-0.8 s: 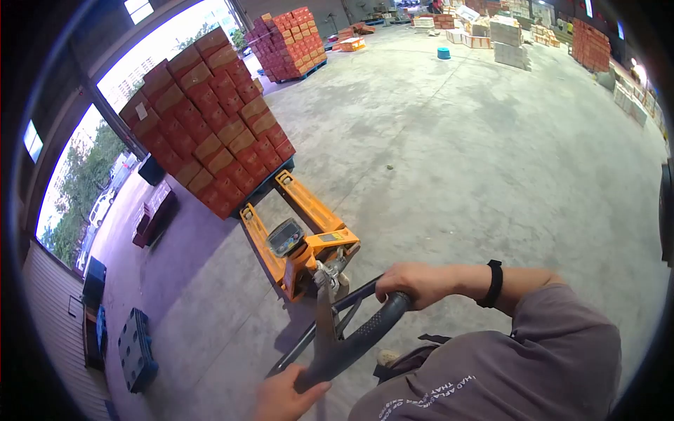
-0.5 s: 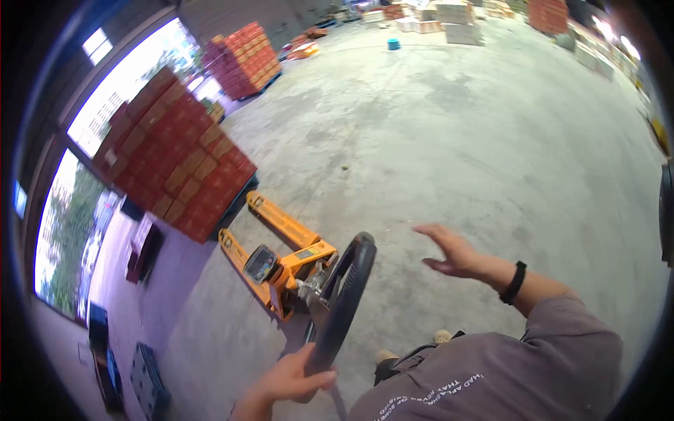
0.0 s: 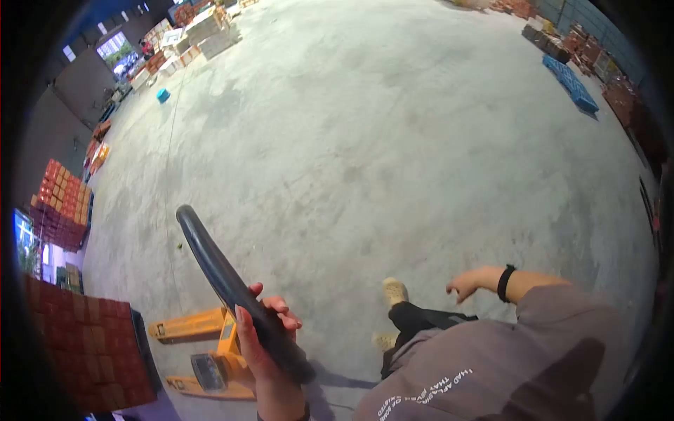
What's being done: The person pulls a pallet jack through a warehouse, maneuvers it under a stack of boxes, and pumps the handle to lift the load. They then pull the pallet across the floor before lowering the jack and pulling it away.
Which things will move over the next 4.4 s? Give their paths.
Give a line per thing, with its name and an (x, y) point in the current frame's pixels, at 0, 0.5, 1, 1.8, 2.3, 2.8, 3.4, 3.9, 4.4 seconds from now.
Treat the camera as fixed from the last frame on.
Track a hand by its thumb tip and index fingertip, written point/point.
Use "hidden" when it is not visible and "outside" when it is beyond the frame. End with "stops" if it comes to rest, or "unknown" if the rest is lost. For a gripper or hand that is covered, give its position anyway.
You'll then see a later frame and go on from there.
orange pallet jack with black handle: (232, 356) (291, 277) (322, 156) (336, 56) (313, 22) (307, 9) (322, 6) (327, 26) (315, 26)
left hand: (231, 309)/(255, 285) (284, 162)/(305, 159) (307, 51)/(313, 61) (267, 10)/(272, 13) outside/(265, 3) outside outside outside outside
right hand: (456, 303)/(446, 291) (498, 237)/(495, 230) (483, 190)/(480, 186) (456, 105)/(457, 106) (392, 52)/(392, 53) (373, 35)/(372, 37) (379, 32)/(377, 34) (393, 30)/(390, 32) (359, 19)/(356, 22)

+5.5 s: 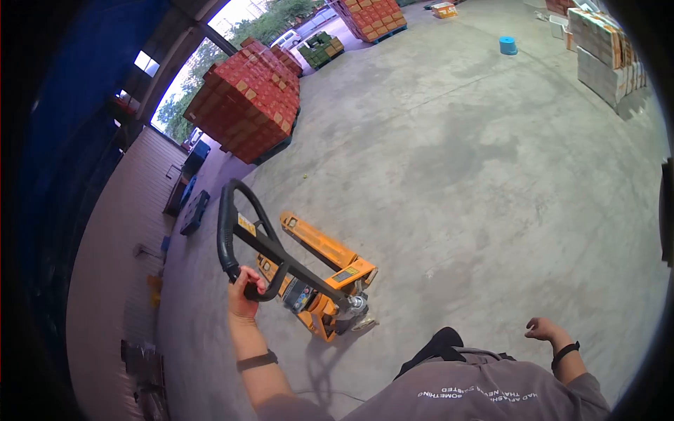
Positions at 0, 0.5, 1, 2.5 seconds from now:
orange pallet jack with black handle: (316, 293) (360, 227) (424, 188) (419, 78)
left hand: (241, 273)/(253, 277) (280, 184)/(284, 191) (317, 127)/(310, 138) (380, 62)/(362, 66)
right hand: (525, 336)/(528, 328) (563, 280)/(564, 276) unknown

